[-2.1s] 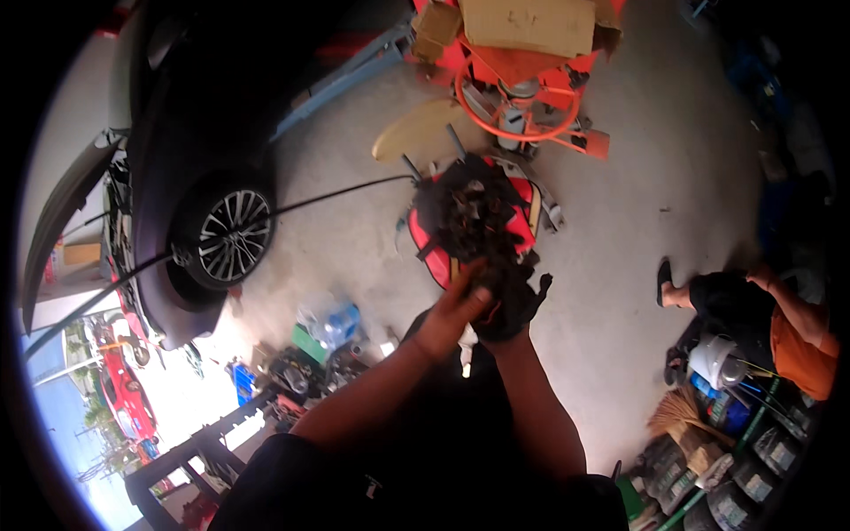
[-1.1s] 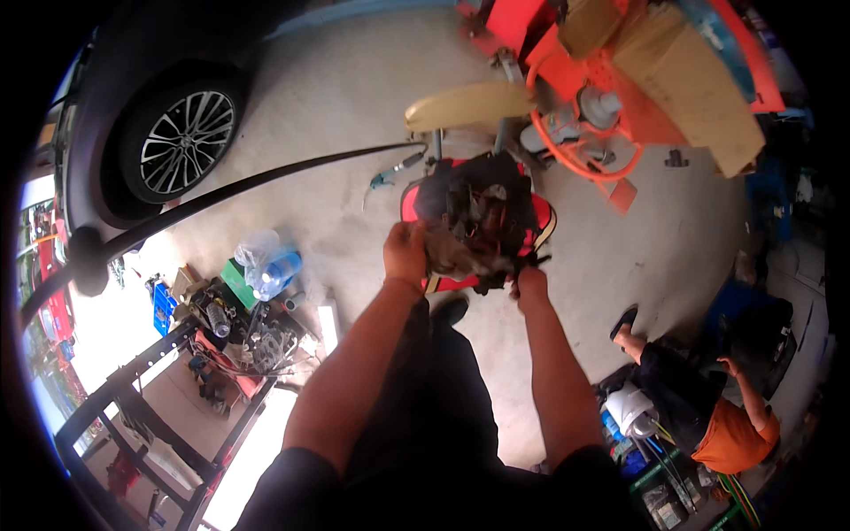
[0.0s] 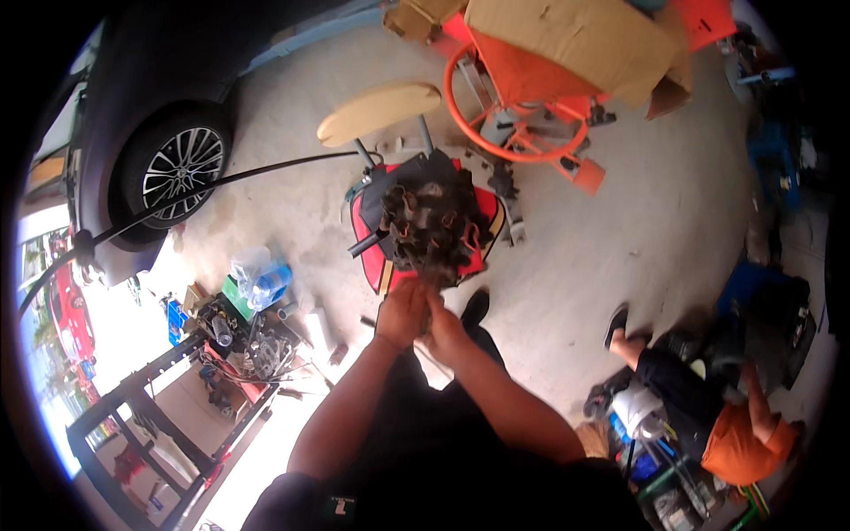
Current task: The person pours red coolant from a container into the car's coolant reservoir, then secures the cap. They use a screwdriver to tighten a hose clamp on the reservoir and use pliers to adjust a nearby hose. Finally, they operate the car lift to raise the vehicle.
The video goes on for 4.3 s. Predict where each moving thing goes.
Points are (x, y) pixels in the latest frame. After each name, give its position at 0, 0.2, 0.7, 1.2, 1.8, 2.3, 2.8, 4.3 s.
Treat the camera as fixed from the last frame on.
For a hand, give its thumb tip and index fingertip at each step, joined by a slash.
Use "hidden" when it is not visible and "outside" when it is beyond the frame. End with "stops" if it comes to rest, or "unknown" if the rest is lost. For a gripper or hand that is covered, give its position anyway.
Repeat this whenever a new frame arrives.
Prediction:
dark dirty rag: (422, 295) (430, 312) (464, 269) (459, 263) (459, 263) (459, 263) hidden hidden
left hand: (425, 292)/(426, 286) (434, 285)/(431, 281) (417, 314)/(418, 308) (348, 409)/(349, 407) (378, 344)/(378, 329) (450, 343)/(449, 328) (590, 224)/(580, 222) unknown
right hand: (434, 288)/(413, 294) (442, 288)/(433, 297) (543, 311)/(543, 304) (554, 281)/(552, 281) (596, 298)/(587, 294) (630, 336)/(626, 341) (688, 282)/(687, 277) (699, 15)/(700, 19)

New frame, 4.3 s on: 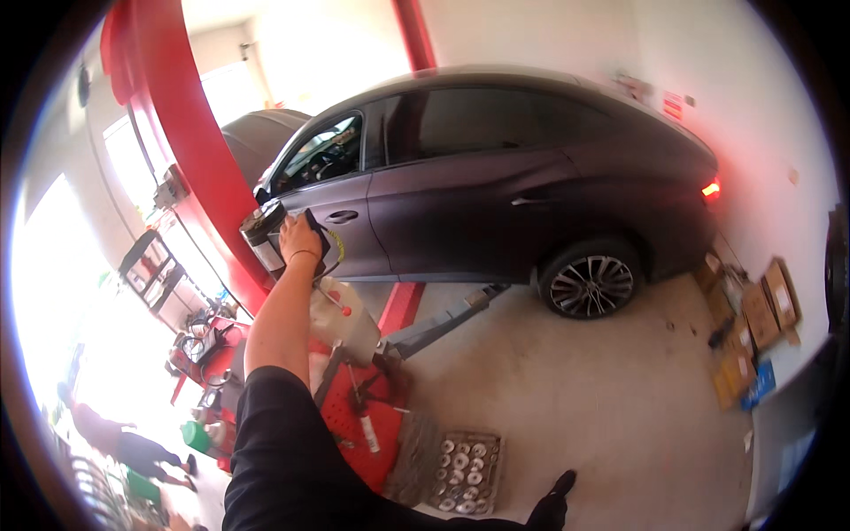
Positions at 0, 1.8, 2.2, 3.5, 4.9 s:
left hand: (305, 228)/(298, 219) (276, 258)/(266, 239) (280, 257)/(269, 239) (285, 256)/(274, 238) unknown
right hand: outside (612, 326)/(613, 335) (572, 311)/(570, 314) (600, 327)/(600, 331) (605, 339)/(603, 342)

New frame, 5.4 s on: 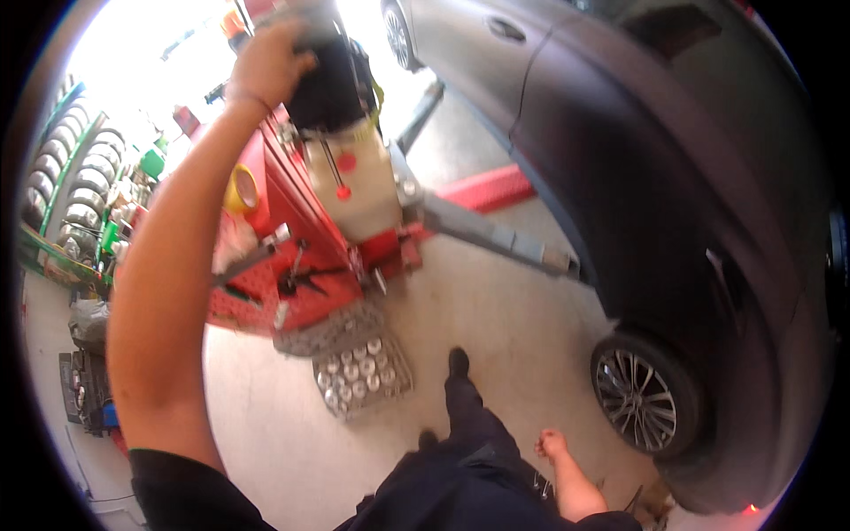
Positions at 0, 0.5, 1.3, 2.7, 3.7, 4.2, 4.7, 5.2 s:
left hand: (303, 55)/(301, 26) (311, 73)/(308, 44) (292, 79)/(290, 50) (295, 93)/(292, 66) (290, 102)/(291, 75) (259, 71)/(260, 49) (294, 89)/(297, 61) (300, 94)/(302, 66)
right hand: (540, 435)/(537, 434) (523, 397)/(521, 391) (541, 369)/(538, 365) (538, 400)/(534, 403) (521, 418)/(517, 422) (528, 410)/(517, 401) (530, 424)/(522, 416) (525, 391)/(517, 383)

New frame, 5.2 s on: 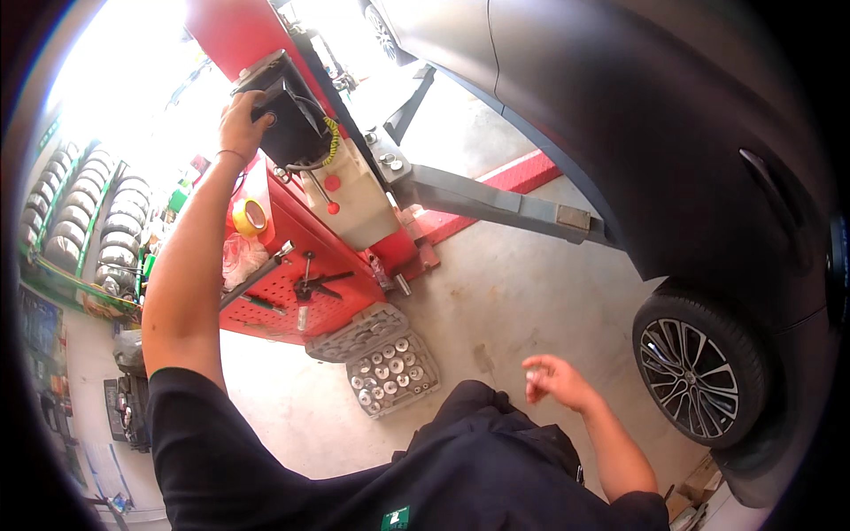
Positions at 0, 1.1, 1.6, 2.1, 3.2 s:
left hand: (267, 118)/(262, 95) (263, 120)/(259, 99) (264, 121)/(260, 99) (273, 139)/(269, 107) (265, 144)/(260, 122)
right hand: (533, 375)/(527, 368) (564, 388)/(560, 388) (557, 407)/(553, 407) (555, 410)/(551, 411) (546, 347)/(543, 346)

